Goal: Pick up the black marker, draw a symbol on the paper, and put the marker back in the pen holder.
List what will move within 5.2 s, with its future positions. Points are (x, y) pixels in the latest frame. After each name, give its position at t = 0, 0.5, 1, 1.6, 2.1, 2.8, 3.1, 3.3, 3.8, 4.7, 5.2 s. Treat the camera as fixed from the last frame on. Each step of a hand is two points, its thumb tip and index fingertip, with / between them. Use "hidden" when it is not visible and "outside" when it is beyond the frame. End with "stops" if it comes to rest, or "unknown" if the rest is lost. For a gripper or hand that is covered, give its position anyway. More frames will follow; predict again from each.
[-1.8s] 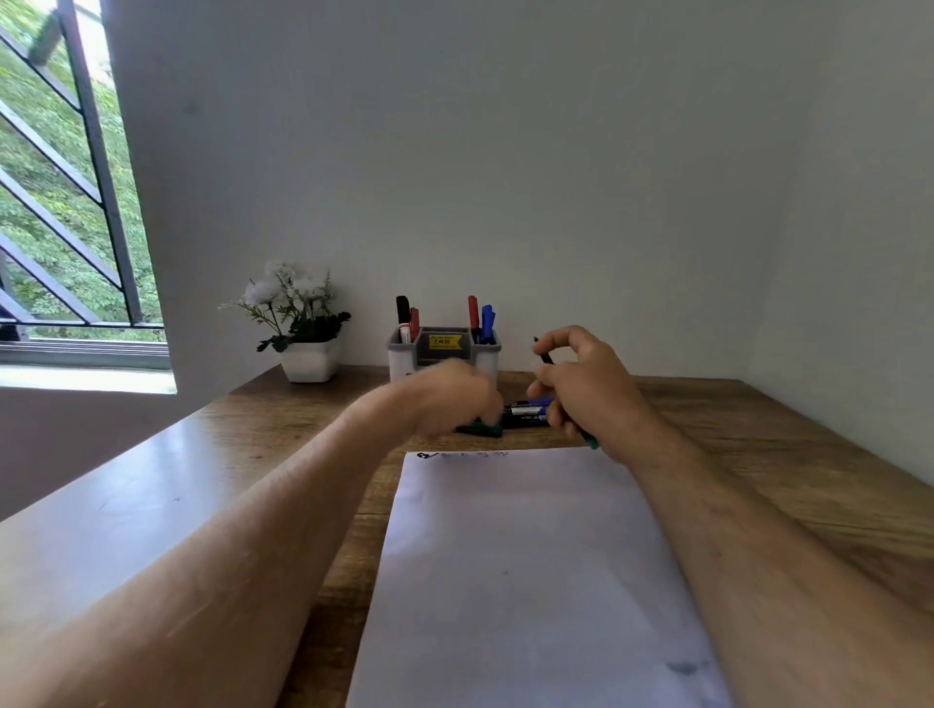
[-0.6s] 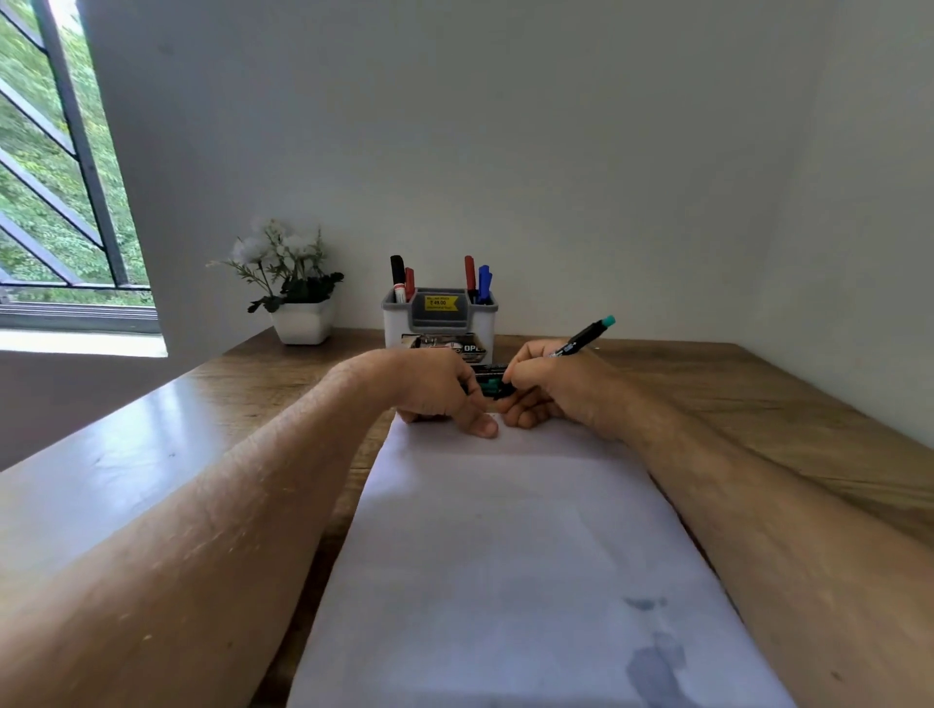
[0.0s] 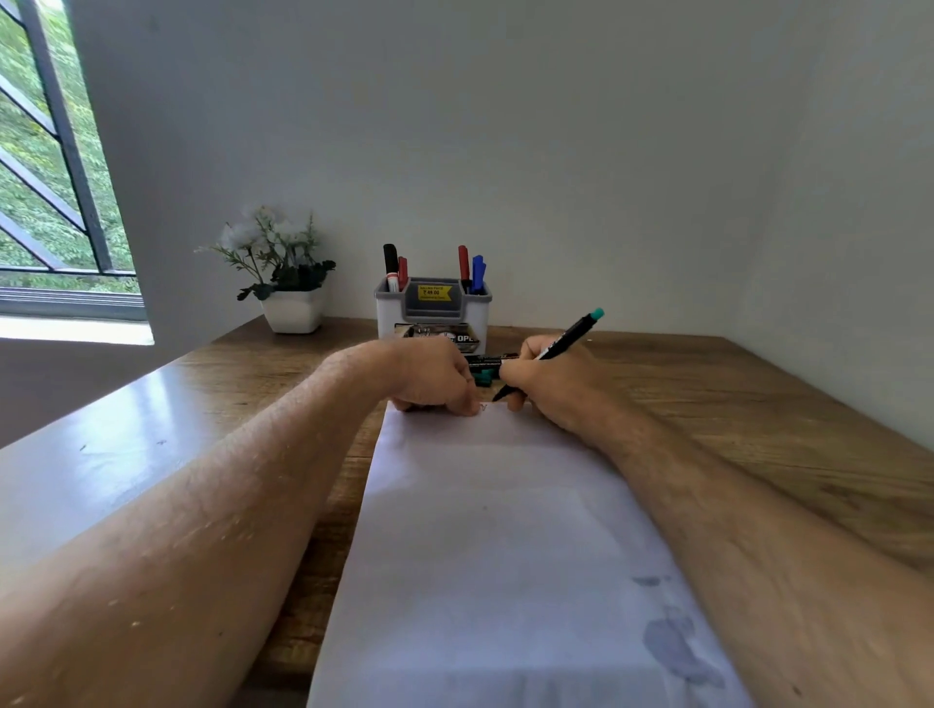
black marker with teal end: (549, 353) (549, 353) (546, 355) (550, 350) (558, 328) (539, 312) (521, 312) (512, 304) (494, 320) (477, 318) (379, 203)
left hand: (477, 405)/(472, 401) (479, 404)/(489, 399) (477, 404)/(487, 400) (480, 406)/(490, 398) (455, 294)/(480, 292) (451, 286)/(446, 295) (454, 284)/(448, 293) (445, 278)/(444, 289) (439, 275)/(433, 284) (477, 309)/(439, 263) (379, 208)/(350, 134)
right hand: (503, 368)/(519, 380) (499, 370)/(519, 383) (499, 368)/(515, 385) (504, 363)/(524, 377) (509, 335)/(521, 333) (543, 298)/(543, 311) (524, 297)/(529, 312) (509, 307)/(510, 293) (501, 324)/(497, 323) (506, 327)/(489, 342) (489, 335)/(483, 342)

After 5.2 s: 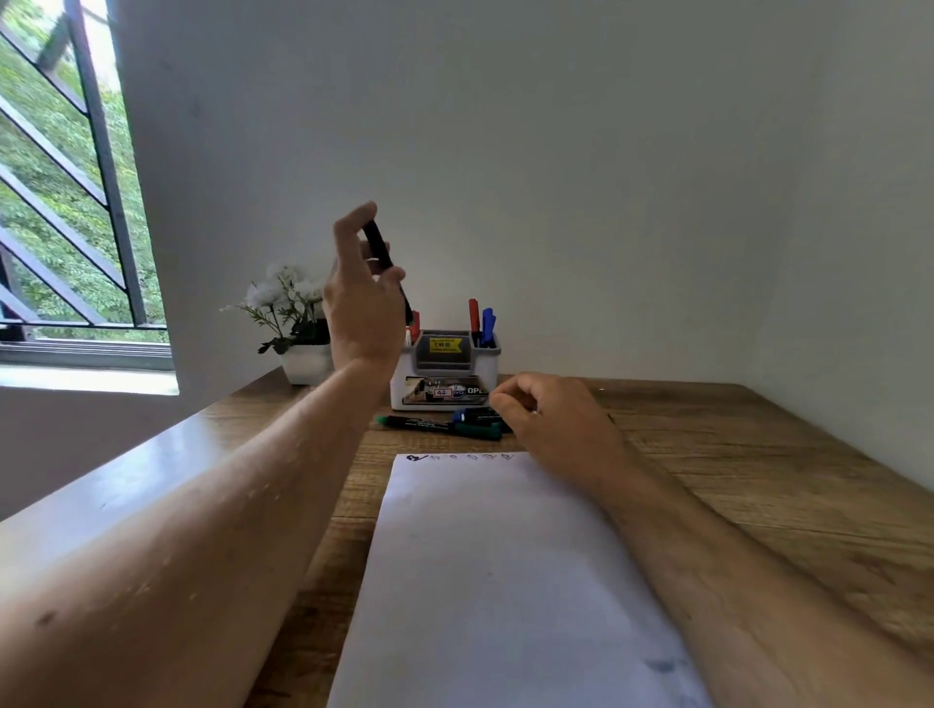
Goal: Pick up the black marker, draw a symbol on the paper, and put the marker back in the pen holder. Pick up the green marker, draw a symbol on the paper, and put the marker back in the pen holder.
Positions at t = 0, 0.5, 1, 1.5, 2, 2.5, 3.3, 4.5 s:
black marker with teal end: (388, 272) (412, 322) stops
green-capped marker: (439, 426) (439, 426) (439, 426) (439, 426) (480, 434) (479, 363) (544, 365) (587, 387)
left hand: (391, 270)/(364, 207) (418, 326)/(403, 272) (465, 339)/(466, 328) (464, 425)/(474, 416) (479, 416)/(476, 415) (480, 307)/(483, 320) (496, 319)/(498, 329) (505, 473)/(507, 451)
right hand: (496, 391)/(490, 396) (486, 394)/(489, 404) (501, 401)/(495, 406) (517, 398)/(509, 399) (515, 400)/(505, 399) (497, 367)/(499, 375) (517, 352)/(511, 363) (550, 370)/(537, 405)

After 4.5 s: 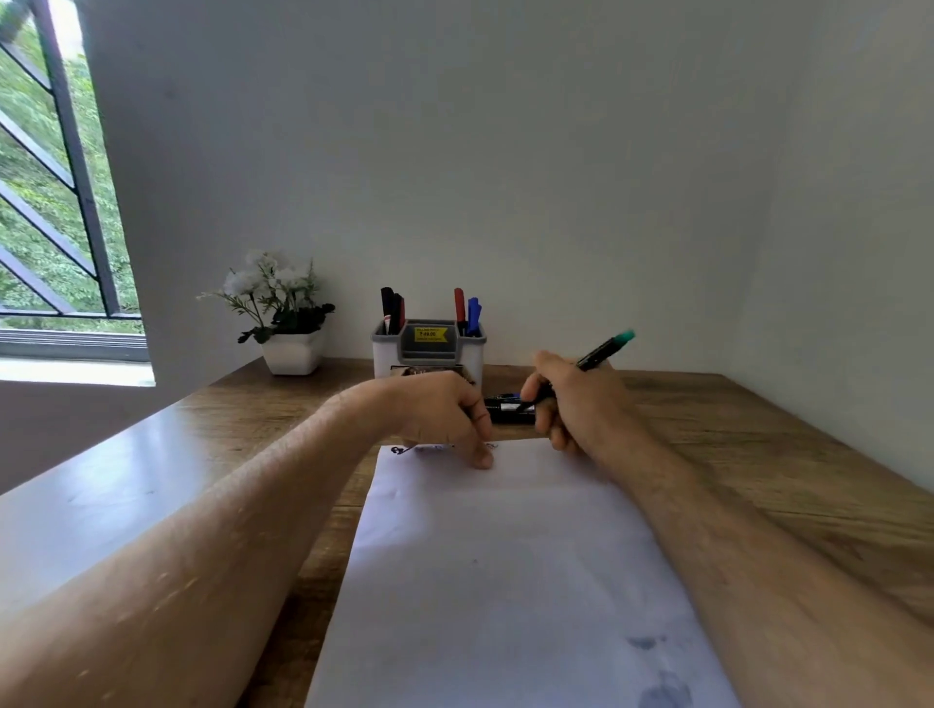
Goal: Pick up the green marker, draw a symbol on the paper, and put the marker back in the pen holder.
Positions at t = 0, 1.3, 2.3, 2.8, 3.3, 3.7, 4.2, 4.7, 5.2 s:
green-capped marker: (572, 371) (552, 398) (545, 370) (523, 368) (516, 363) (505, 348) (493, 365) (485, 354) (460, 323)
left hand: (491, 461)/(492, 439) (494, 466)/(491, 448) (446, 351)/(483, 342) (435, 331)/(453, 328) (444, 333)/(451, 335) (441, 318)/(438, 331) (443, 325)/(439, 329) (438, 316)/(436, 306) (450, 315)/(427, 268)
right hand: (535, 358)/(523, 393) (507, 415)/(520, 428) (498, 378)/(519, 373) (526, 354)/(517, 363) (524, 348)/(517, 357) (505, 352)/(500, 338) (489, 368)/(498, 370) (493, 350)/(494, 372) (514, 340)/(504, 366)

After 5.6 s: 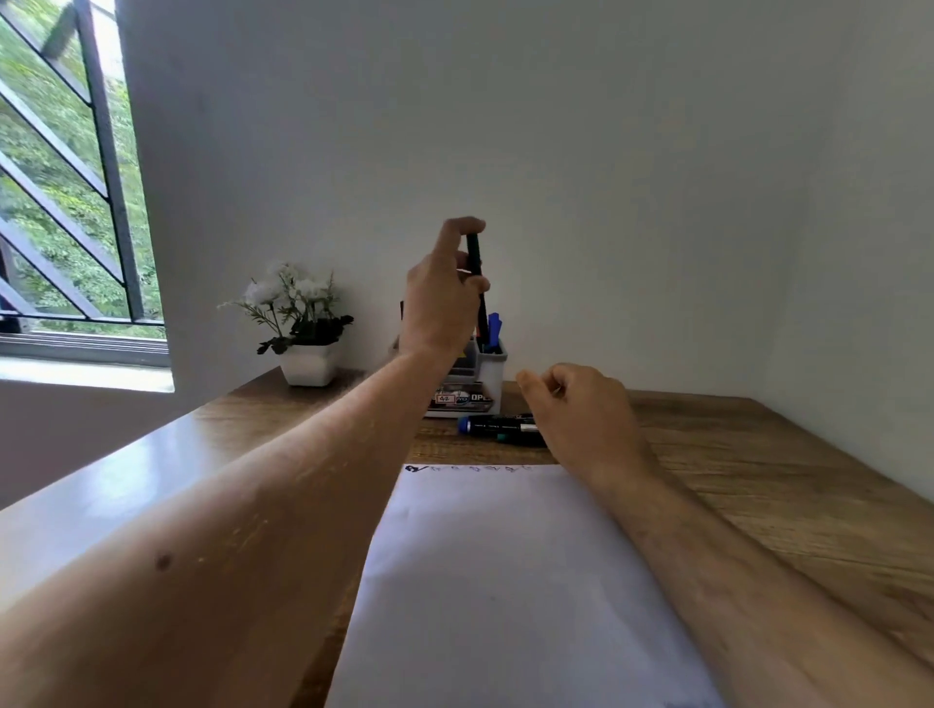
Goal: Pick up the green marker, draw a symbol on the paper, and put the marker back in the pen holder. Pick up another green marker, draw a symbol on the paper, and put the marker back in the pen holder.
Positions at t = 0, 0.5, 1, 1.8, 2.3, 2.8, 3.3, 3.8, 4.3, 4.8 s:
green-capped marker: (479, 292) (490, 327) stops
green-capped marker: (525, 439) (525, 439) (525, 439) (529, 393) (544, 364) (520, 363) (532, 369) (554, 363) (570, 363) (613, 392)
left hand: (475, 279)/(478, 225) (508, 332)/(474, 282) (499, 412)/(502, 411) (490, 345)/(501, 374) (504, 353)/(502, 386) (467, 308)/(472, 311) (503, 339)/(508, 336) (499, 331)/(507, 322) (468, 345)/(501, 348) (523, 483)/(520, 479)
right hand: (524, 369)/(531, 403) (524, 373)/(531, 403) (557, 441)/(531, 422) (544, 386)/(526, 388) (546, 355)/(555, 354) (537, 365)/(539, 398) (525, 357)/(525, 371) (527, 350)/(537, 381) (558, 355)/(552, 349) (570, 386)/(567, 404)

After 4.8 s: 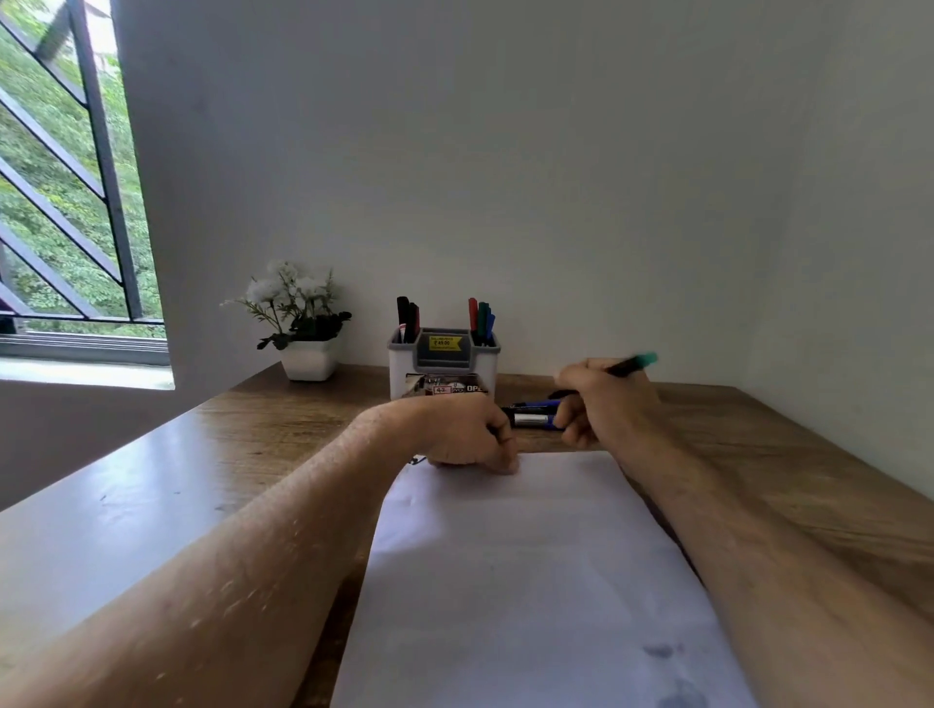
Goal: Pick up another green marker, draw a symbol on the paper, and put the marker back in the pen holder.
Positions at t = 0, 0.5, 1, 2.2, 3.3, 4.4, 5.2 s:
green-capped marker: (598, 378) (588, 401) (580, 405) (581, 402) (562, 379) (534, 363) (506, 380)
left hand: (517, 466)/(514, 462) (520, 468)/(512, 453) (522, 471)/(528, 452) (522, 470)/(527, 452) (465, 367)/(475, 359) (473, 340)/(468, 349) (449, 348)/(448, 335)
right hand: (559, 374)/(557, 392) (544, 428)/(538, 440) (533, 428)/(549, 437) (537, 420)/(556, 431) (545, 366)/(524, 378) (530, 365)/(525, 356) (514, 372)/(519, 385)

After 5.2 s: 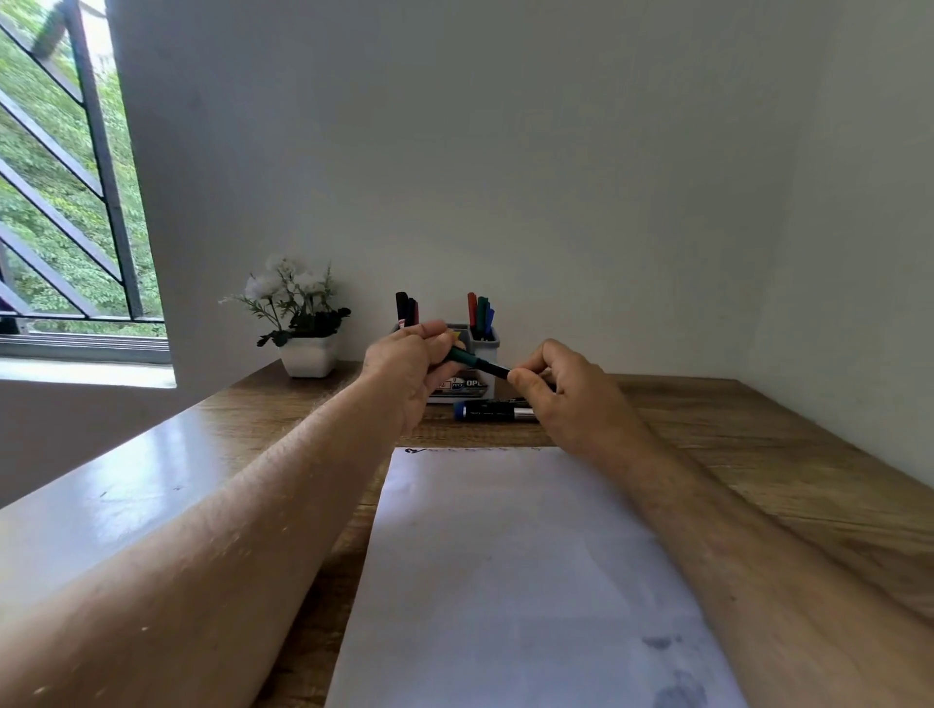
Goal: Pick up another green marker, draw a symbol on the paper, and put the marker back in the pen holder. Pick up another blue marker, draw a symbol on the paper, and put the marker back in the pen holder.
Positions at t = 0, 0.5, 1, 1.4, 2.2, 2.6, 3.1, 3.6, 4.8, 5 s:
green-capped marker: (505, 374) (513, 356) (438, 300) (384, 299) (405, 310) (415, 316) stops
thick blue-capped marker: (511, 412) (511, 412) (511, 412) (511, 412) (511, 412) (511, 412) (511, 412) (499, 386) (535, 359) (536, 359)
left hand: (447, 342)/(446, 329) (455, 320)/(457, 311) (416, 275)/(419, 260) (379, 268)/(368, 243) (423, 311)/(433, 303) (484, 393)/(504, 384) (485, 423)/(492, 405) (501, 388)/(489, 394) (516, 329)/(519, 340) (513, 325)/(517, 338)
right hand: (512, 365)/(518, 378) (530, 347)/(533, 370) (517, 372)/(524, 397) (498, 383)/(509, 412) (504, 401)/(508, 411) (528, 405)/(517, 406) (521, 397)/(512, 398) (527, 391)/(519, 392) (521, 350)/(525, 385) (528, 347)/(516, 374)

